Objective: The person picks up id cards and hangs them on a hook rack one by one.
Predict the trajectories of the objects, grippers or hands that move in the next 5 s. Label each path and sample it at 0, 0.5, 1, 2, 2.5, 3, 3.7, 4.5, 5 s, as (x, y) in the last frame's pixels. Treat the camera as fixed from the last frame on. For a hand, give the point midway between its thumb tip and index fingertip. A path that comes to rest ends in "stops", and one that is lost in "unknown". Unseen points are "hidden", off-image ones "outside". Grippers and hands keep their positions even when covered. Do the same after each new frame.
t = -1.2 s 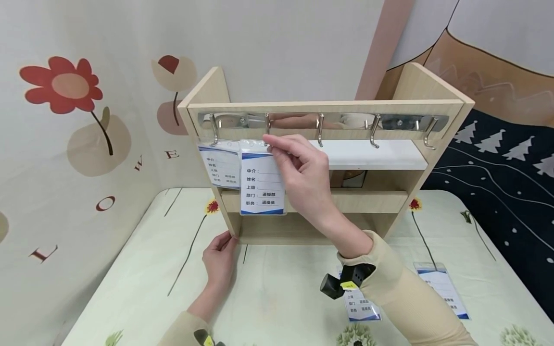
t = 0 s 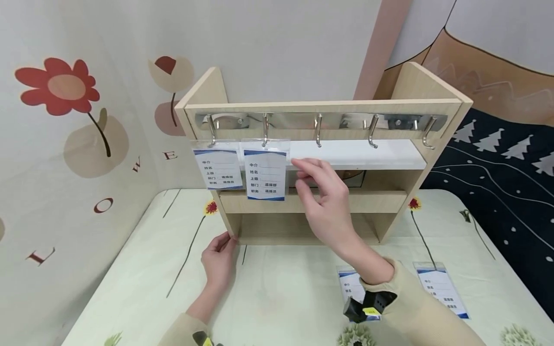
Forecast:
right hand: (287, 173) (316, 211) (328, 254) (347, 272) (346, 278) (348, 274) stops

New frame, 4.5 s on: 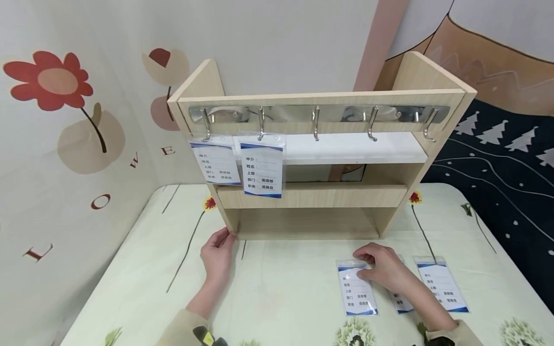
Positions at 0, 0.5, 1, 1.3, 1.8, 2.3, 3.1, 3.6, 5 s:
right hand: (348, 267) (347, 268) (347, 270) (347, 272) (346, 273) (347, 272) (352, 261) (354, 257) (356, 252)

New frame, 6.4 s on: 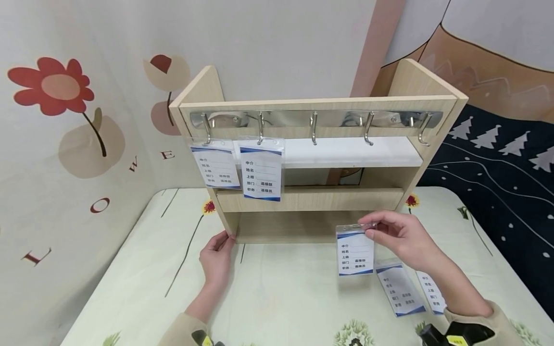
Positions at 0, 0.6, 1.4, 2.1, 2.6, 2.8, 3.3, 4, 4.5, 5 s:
blue and white ID card in clear sleeve: (355, 251) (345, 235) (338, 218) (332, 212) (331, 208) (328, 204) (323, 195) (314, 179) (306, 171) (308, 172)
right hand: (355, 228) (349, 215) (342, 199) (337, 194) (340, 190) (336, 186) (331, 177) (325, 160) (318, 151) (316, 146)

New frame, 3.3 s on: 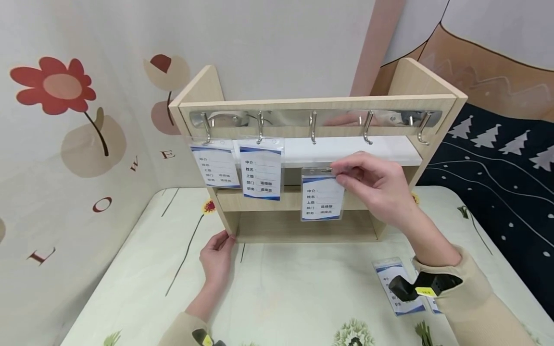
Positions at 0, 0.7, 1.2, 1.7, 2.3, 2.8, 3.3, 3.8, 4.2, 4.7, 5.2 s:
blue and white ID card in clear sleeve: (323, 194) (314, 178) (306, 170) (308, 172) (302, 169) (311, 165) stops
right hand: (330, 176) (324, 159) (317, 151) (316, 146) (315, 147) (336, 176) (353, 223) (373, 243) (384, 249) (391, 250) (388, 252)

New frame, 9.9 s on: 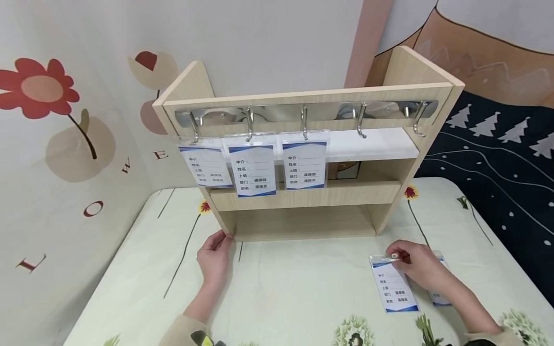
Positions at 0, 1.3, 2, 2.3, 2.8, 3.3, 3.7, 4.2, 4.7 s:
blue and white ID card in clear sleeve: (394, 284) (391, 287) (387, 279) (386, 276) (385, 273) (385, 257) (397, 237) (394, 223) (387, 214)
right hand: (383, 260) (379, 260) (382, 251) (380, 250) (381, 246) (384, 232) (403, 213) (402, 204) (398, 195)

